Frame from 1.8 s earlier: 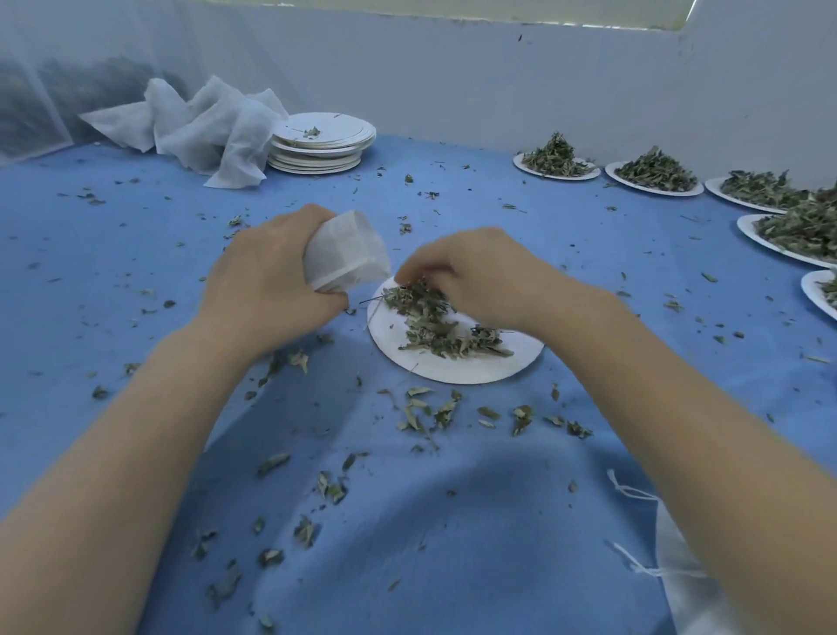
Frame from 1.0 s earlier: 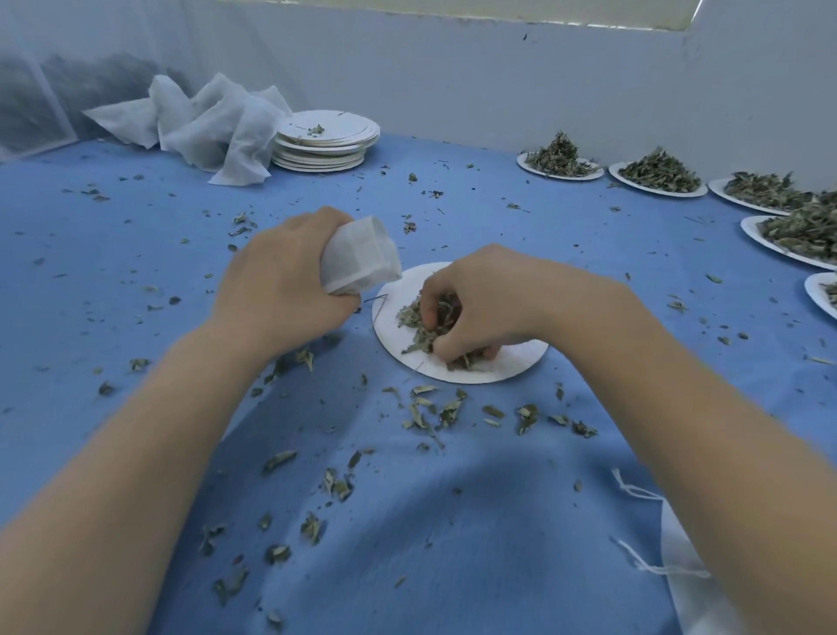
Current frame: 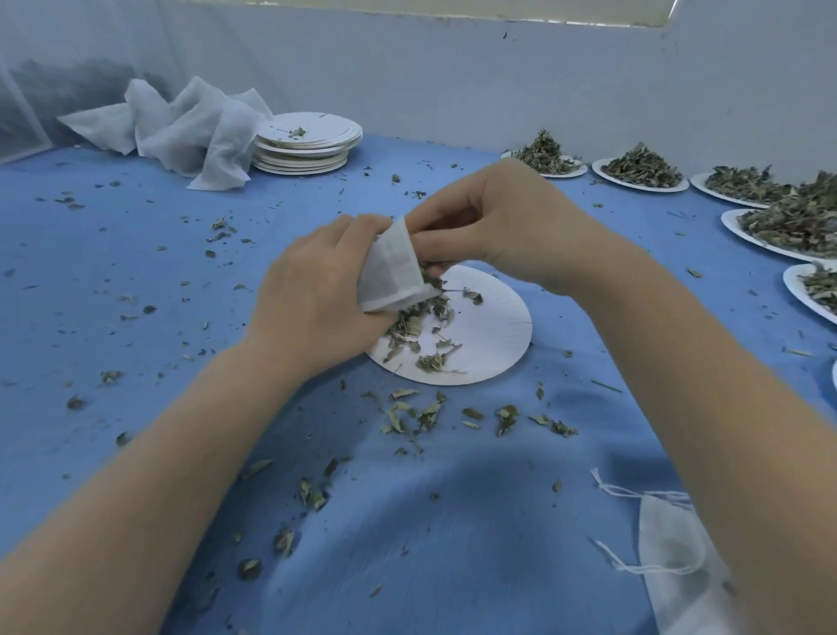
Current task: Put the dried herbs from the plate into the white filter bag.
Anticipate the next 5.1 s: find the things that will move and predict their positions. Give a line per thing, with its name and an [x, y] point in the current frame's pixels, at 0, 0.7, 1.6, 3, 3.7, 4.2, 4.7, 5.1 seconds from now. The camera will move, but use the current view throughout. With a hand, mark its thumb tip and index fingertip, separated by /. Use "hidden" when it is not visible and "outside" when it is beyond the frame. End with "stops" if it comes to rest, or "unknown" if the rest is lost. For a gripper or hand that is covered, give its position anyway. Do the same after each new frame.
white drawstring filter bag: [390, 271] [379, 266] [352, 262] [374, 258] [374, 264] [356, 253] [348, 253] [349, 257]
pile of dried herbs: [422, 314] [420, 320] [426, 289] [430, 355] [430, 355] [434, 347] stops
left hand: [404, 294]/[383, 236] [399, 286]/[377, 230] [348, 286]/[338, 227] [392, 286]/[372, 225] [399, 292]/[377, 222] [371, 276]/[341, 218] [363, 279]/[333, 223] [365, 277]/[335, 225]
right hand: [406, 251]/[396, 243] [389, 262]/[366, 261] [414, 290]/[406, 288] [396, 247]/[358, 235] [382, 256]/[382, 279] [465, 284]/[436, 305] [431, 298]/[392, 329] [421, 363]/[412, 338]

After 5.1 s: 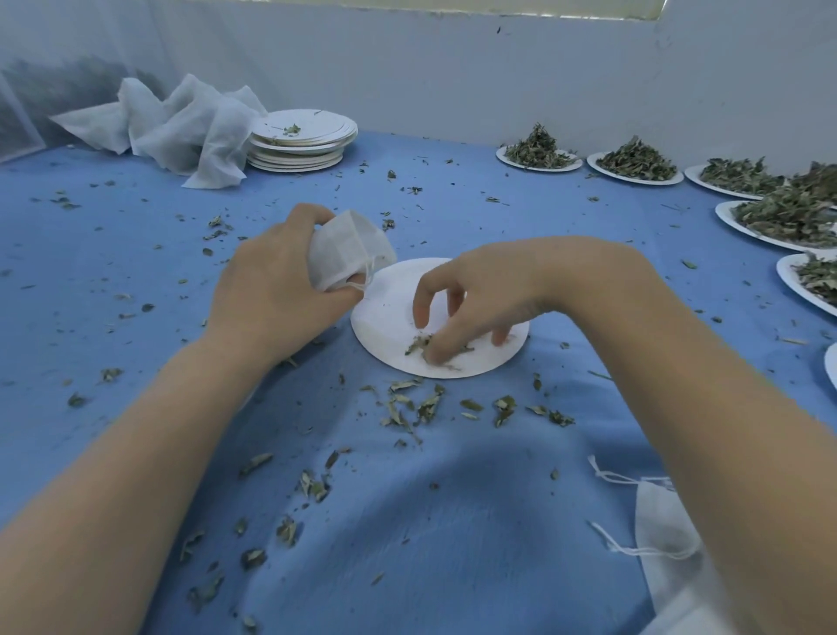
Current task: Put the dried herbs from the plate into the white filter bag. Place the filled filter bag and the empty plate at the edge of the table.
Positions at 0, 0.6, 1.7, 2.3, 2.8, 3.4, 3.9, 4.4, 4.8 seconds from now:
white drawstring filter bag: [347, 251] [352, 258] [337, 249] [310, 195] [208, 119] [211, 101] [215, 107] stops
white paper plate: [439, 318] [439, 318] [436, 318] [423, 270] [354, 160] [294, 131] stops
pile of dried herbs: [434, 344] [421, 299] hidden hidden hidden hidden hidden hidden hidden
left hand: [363, 272]/[332, 221] [363, 281]/[336, 224] [366, 292]/[324, 236] [343, 224]/[293, 223] [234, 170]/[188, 165] [230, 134]/[172, 109] [338, 134]/[315, 116] [635, 242]/[621, 220] [705, 212]/[697, 202]
right hand: [419, 356]/[410, 332] [432, 317]/[427, 310] [409, 388]/[445, 286] [382, 311]/[451, 211] [308, 162]/[384, 119] [271, 108]/[310, 83] [342, 123]/[371, 98] [649, 190]/[662, 175] [736, 226]/[817, 196]

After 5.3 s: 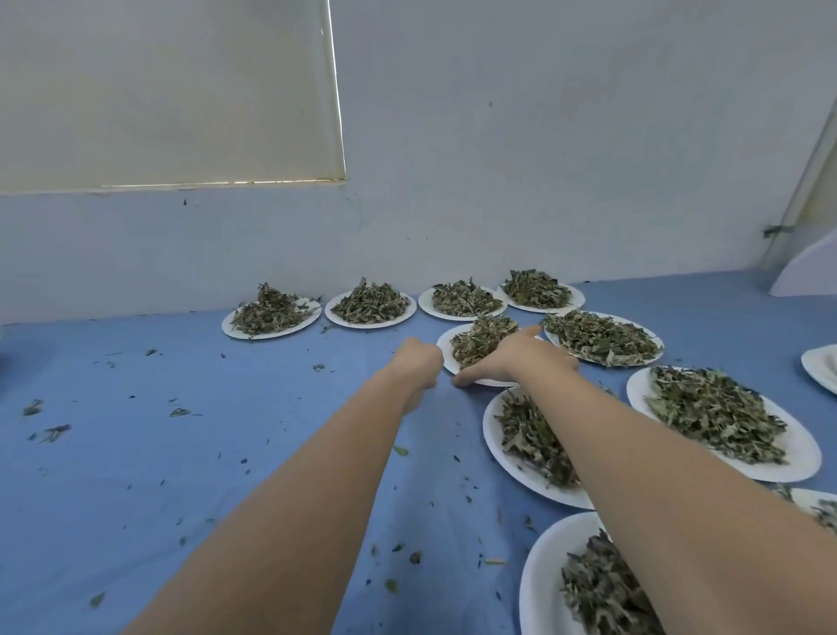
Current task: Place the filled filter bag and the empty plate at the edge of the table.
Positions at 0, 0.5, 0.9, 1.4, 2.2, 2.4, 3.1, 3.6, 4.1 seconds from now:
white paper plate: [487, 354] [428, 354] [228, 455] [60, 566] [49, 605] stops
pile of dried herbs: [483, 339] [419, 340] [202, 445] [32, 565] [26, 607] stops
left hand: [429, 362]/[425, 354] [372, 371]/[377, 362] [87, 531]/[110, 492] outside outside outside [85, 422]/[129, 446] outside outside
right hand: [453, 384]/[531, 329] [379, 390]/[477, 317] [124, 536]/[300, 395] outside/[163, 469] outside outside outside/[505, 602] outside/[47, 389] outside

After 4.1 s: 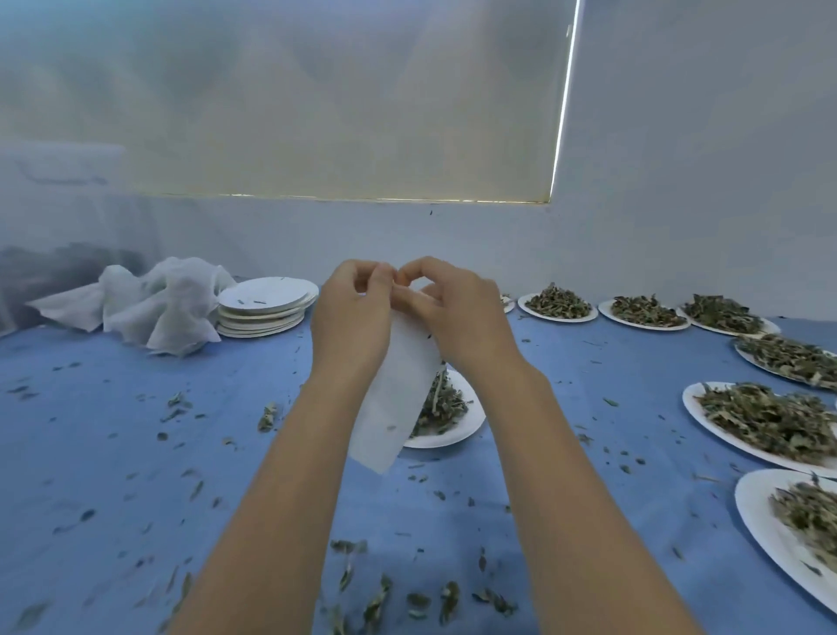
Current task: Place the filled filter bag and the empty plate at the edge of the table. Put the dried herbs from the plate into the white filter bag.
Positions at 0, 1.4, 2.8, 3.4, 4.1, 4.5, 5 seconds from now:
white drawstring filter bag: [395, 386] [368, 358] [396, 389] [386, 383] [347, 386] [355, 385] [364, 380]
pile of dried herbs: [439, 403] [439, 403] [439, 403] [439, 403] [406, 398] stops
left hand: [381, 261]/[395, 267] [393, 291]/[399, 294] [452, 475]/[410, 328] [365, 394]/[381, 341] [341, 419]/[353, 369] [338, 407]/[360, 362] [355, 404]/[365, 360]
right hand: [382, 284]/[394, 293] [388, 323]/[387, 323] [437, 286]/[351, 362] [418, 300]/[369, 361] [394, 388]/[411, 362] [418, 381]/[411, 375] [410, 352]/[406, 343]

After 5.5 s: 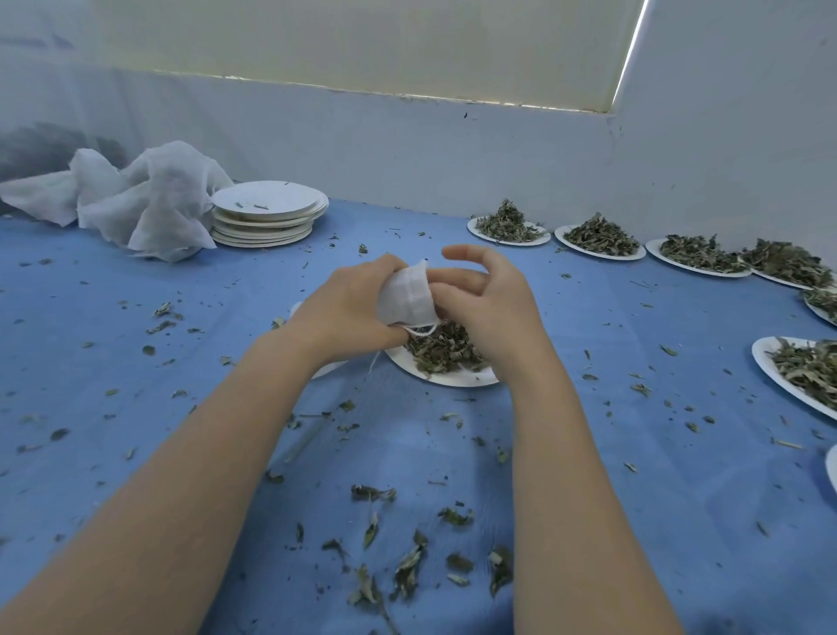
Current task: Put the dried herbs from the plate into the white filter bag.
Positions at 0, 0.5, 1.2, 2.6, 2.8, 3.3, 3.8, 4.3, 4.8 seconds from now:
white drawstring filter bag: [407, 297] [385, 307] [385, 305] [403, 291] [408, 296] [414, 296] [367, 267] [369, 294] [397, 309]
pile of dried herbs: [445, 346] [440, 330] [448, 323] [446, 331] [446, 338] [435, 346] [435, 346] [432, 317] [452, 345]
left hand: [405, 328]/[413, 278] [381, 334]/[391, 301] [386, 333]/[390, 295] [415, 323]/[414, 279] [419, 332]/[422, 276] [435, 328]/[430, 279] [380, 298]/[377, 245] [372, 322]/[376, 289] [398, 344]/[408, 300]
right hand: [432, 288]/[436, 254] [437, 336]/[440, 299] [459, 275]/[450, 269] [432, 282]/[441, 267] [420, 295]/[416, 274] [422, 284]/[406, 278] [432, 296]/[428, 312] [423, 360]/[404, 354] [414, 319]/[402, 307]

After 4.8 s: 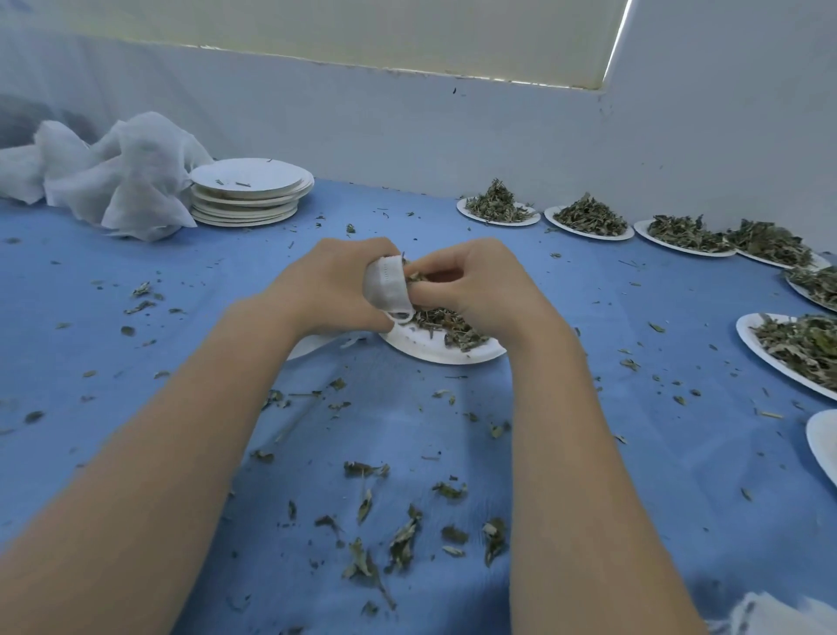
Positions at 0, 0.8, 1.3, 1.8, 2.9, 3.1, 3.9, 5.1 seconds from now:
white drawstring filter bag: [387, 287] [408, 286] [398, 266] [410, 270] [395, 287] [406, 289] [404, 269] [375, 264]
pile of dried herbs: [445, 321] [454, 322] [454, 322] [454, 322] [442, 298] [445, 303] [439, 319] [428, 306]
left hand: [388, 322]/[398, 277] [410, 327]/[407, 288] [427, 299]/[416, 265] [393, 305]/[416, 243] [372, 321]/[383, 281] [387, 325]/[399, 282] [405, 310]/[409, 273] [372, 293]/[374, 265]
right hand: [405, 295]/[393, 283] [418, 282]/[403, 268] [411, 274]/[389, 269] [424, 285]/[396, 262] [447, 284]/[445, 267] [431, 298]/[416, 275] [422, 274]/[402, 251] [420, 331]/[421, 296]

